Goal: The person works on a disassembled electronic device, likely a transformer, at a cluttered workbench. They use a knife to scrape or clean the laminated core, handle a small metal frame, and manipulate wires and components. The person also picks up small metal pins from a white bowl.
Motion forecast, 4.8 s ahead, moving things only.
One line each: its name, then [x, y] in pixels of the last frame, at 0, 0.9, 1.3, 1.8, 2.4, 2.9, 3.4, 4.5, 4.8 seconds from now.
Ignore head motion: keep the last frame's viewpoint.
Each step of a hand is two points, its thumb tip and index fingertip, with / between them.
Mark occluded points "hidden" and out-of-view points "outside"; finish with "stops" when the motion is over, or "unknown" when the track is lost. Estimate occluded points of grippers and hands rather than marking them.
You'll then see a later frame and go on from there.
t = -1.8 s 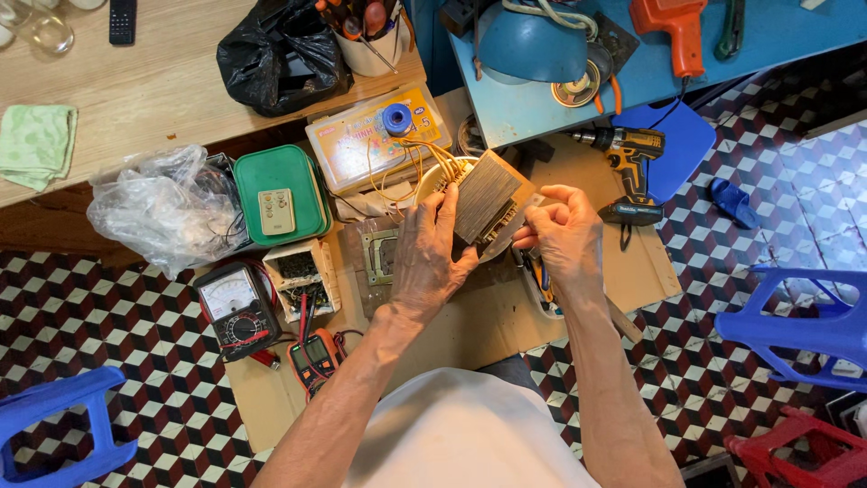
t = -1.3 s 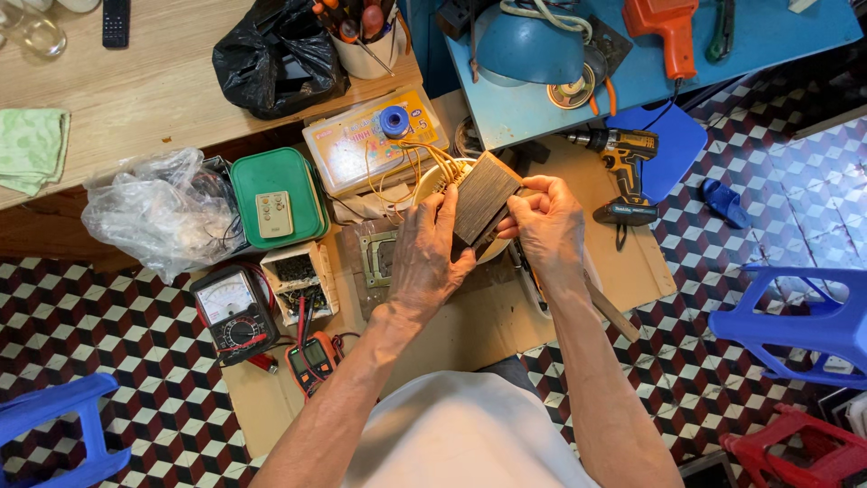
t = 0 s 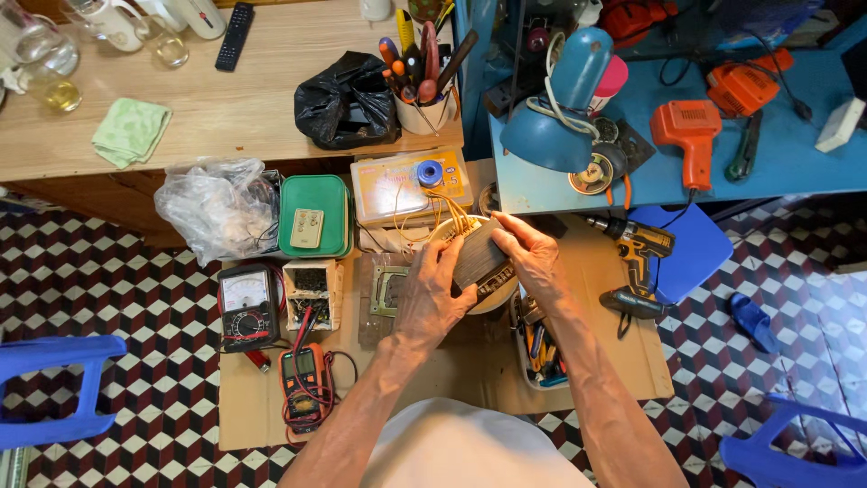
laminated transformer with yellow wires: [482, 258] [478, 249] [475, 249] [464, 253] [470, 251] [475, 246] [479, 246] [476, 253] [475, 253]
hammer with wooden handle: [542, 364] [542, 364] [542, 364] [542, 364] [542, 364] [542, 364] [556, 329] [489, 242] [474, 248]
left hand: [474, 289]/[458, 237] [471, 282]/[446, 236] [468, 282]/[451, 234] [466, 280]/[427, 233] [472, 282]/[439, 236] [470, 284]/[442, 238] stops
right hand: [497, 233]/[495, 214] [506, 231]/[506, 200] [485, 263]/[471, 221] [483, 264]/[466, 224] [484, 264]/[468, 224] [515, 239]/[512, 208] [547, 339]/[562, 334] [501, 255]/[504, 224] [491, 261]/[494, 230]

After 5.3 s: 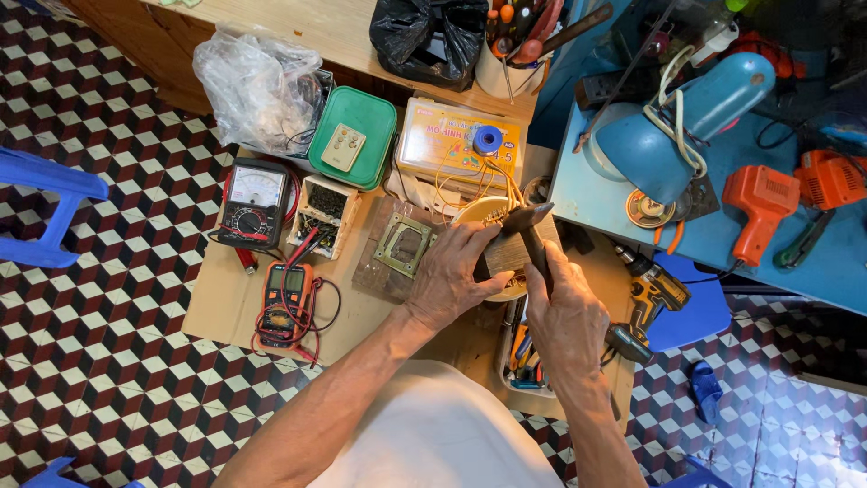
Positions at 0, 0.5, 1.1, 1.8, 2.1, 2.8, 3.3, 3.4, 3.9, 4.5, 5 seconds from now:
laminated transformer with yellow wires: [519, 248] [519, 246] [520, 250] [522, 248] [497, 250] [513, 242] stops
hammer with wooden handle: [536, 252] [524, 258] [577, 312] [553, 356] [534, 351] [548, 373] stops
brass-coloured metal frame with mounting flange: [405, 245] [405, 245] [405, 245] [405, 245] [405, 245] [405, 245] [377, 245] [367, 248] [413, 276] [425, 302] [421, 312]
left hand: [505, 279]/[496, 226] [507, 281]/[473, 196] [507, 281]/[492, 218] [510, 282]/[491, 222] [489, 288]/[462, 223] [393, 242]/[384, 237] [365, 250]/[362, 232] [349, 258]/[354, 243] [365, 288]/[383, 270] [404, 280]/[422, 256] [421, 302]/[435, 290]
right hand: [531, 269]/[546, 243] [520, 274]/[533, 243] [564, 327]/[579, 306] [550, 356]/[572, 337] [520, 345]/[542, 325] [491, 436]/[515, 426] [420, 381]/[434, 372] [412, 362]/[418, 355] [437, 322]/[443, 302] [444, 332]/[428, 334] [433, 338]/[419, 345]

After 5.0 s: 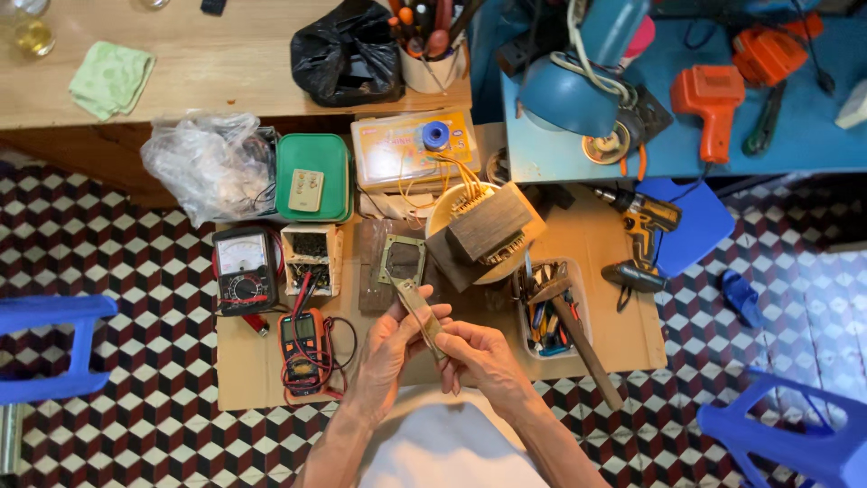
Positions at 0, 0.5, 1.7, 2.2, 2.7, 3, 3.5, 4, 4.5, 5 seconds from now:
brass-coloured metal frame with mounting flange: [423, 319] [365, 286] [403, 286] [382, 283] [384, 282] [381, 288] [377, 291] [381, 289] [392, 293] [399, 292]
left hand: [419, 309]/[430, 293] [347, 294]/[366, 284] [384, 278]/[397, 283] [382, 278]/[400, 288] [387, 280]/[403, 295] [391, 285]/[405, 302] [397, 283]/[407, 296] [404, 282]/[411, 296] [405, 284]/[408, 302] [405, 285]/[412, 296]
right hand: [443, 337]/[433, 349] [416, 310]/[409, 322] [529, 261]/[543, 254] [538, 275]/[548, 268] [541, 277]/[550, 270] [537, 275]/[541, 268] [530, 279]/[525, 272] [481, 296]/[472, 287] [440, 302]/[431, 297] [440, 300]/[431, 295]

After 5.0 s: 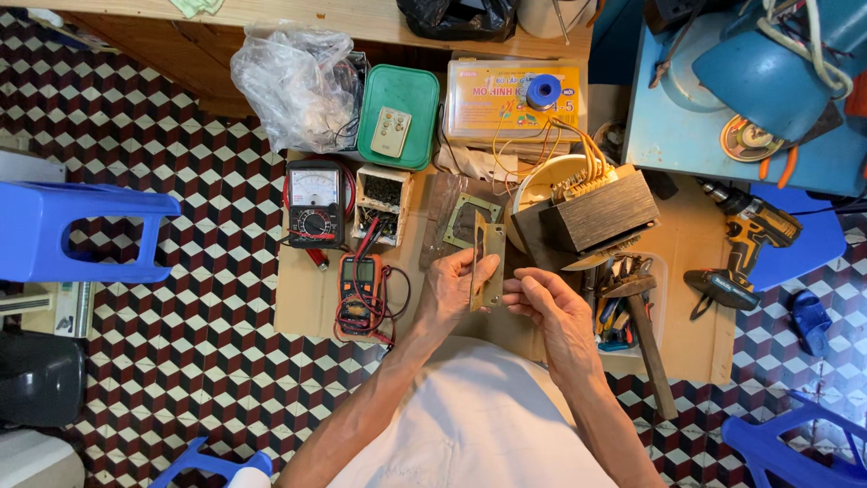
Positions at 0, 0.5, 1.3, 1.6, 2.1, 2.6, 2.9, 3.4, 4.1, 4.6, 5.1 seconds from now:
brass-coloured metal frame with mounting flange: [486, 264] [482, 260] [505, 285] [523, 302] [567, 294] [597, 246] [591, 247] [579, 247] [579, 246] [582, 247] hidden
left hand: [494, 258]/[497, 270] [488, 251]/[482, 269] [515, 281]/[509, 289] [532, 298]/[523, 305] [541, 290]/[542, 278] [551, 241]/[544, 205] [560, 247]/[553, 203] [567, 252]/[567, 213] [572, 259]/[566, 211] [565, 250]/[565, 210] [576, 247]/[573, 202]
right hand: [531, 283]/[517, 273] [503, 292]/[489, 297] [510, 317]/[501, 327] [518, 332]/[512, 343] [547, 328]/[538, 336] [577, 278]/[565, 283] [572, 273]/[558, 277] [566, 268]/[550, 271] [561, 267]/[546, 273] [562, 269]/[546, 275] [589, 269]/[577, 273]

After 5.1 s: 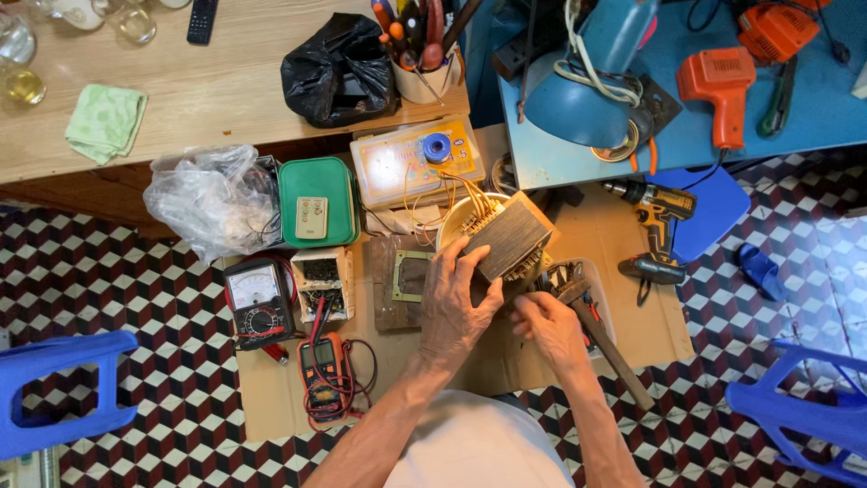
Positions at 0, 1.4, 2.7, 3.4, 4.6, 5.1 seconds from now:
square metal frame: [413, 277] [413, 277] [413, 277] [413, 277] [431, 279] [433, 281]
left hand: [498, 283]/[481, 246] [497, 277]/[468, 234] [501, 283]/[466, 247] [500, 282]/[466, 246] [441, 301]/[407, 289] [419, 287]/[408, 287]
right hand: [523, 297]/[516, 302] [477, 265]/[514, 196] [485, 274]/[519, 192] [476, 268]/[524, 188] [480, 259]/[516, 189] [481, 256]/[519, 187]

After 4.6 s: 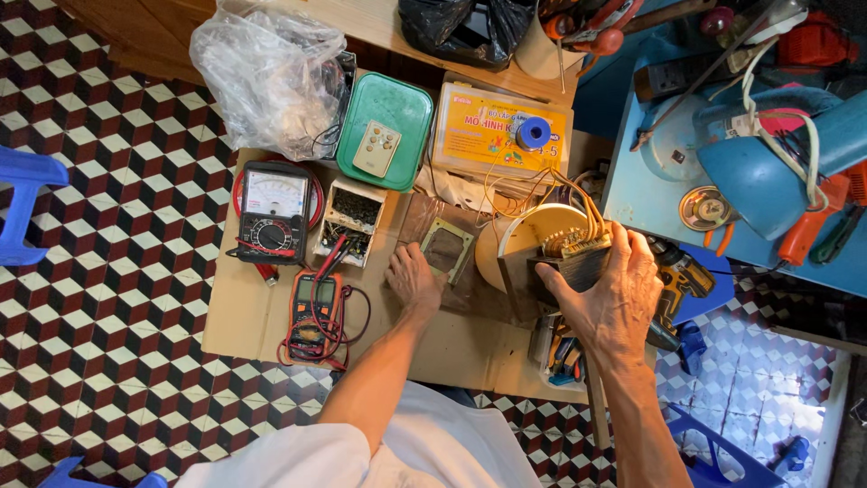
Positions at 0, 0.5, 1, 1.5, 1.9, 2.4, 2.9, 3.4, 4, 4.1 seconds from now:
laminated transformer with yellow wires: [588, 268] [587, 260] [593, 276] [593, 276] [593, 276] [593, 276] [594, 290] [597, 286] [599, 296] [604, 298]
square metal frame: [444, 249] [447, 253] [441, 300] [472, 258] [460, 256] [424, 261] [394, 262] stops
left hand: [446, 276]/[418, 251] [432, 255]/[418, 248] [412, 288]/[424, 281] [495, 295]/[477, 244] [452, 269]/[468, 243] [424, 259]/[430, 258] [511, 327]/[494, 268] [546, 324]/[534, 260] [543, 331]/[547, 276] [542, 329]/[556, 273]
right hand: [542, 273]/[618, 223] [543, 270]/[620, 221] [474, 340]/[503, 280] [465, 321]/[475, 282] [620, 315]/[629, 303] [646, 309]/[665, 277] [627, 313]/[638, 246] [623, 298]/[617, 242] [627, 322]/[618, 263] [626, 329]/[630, 269]

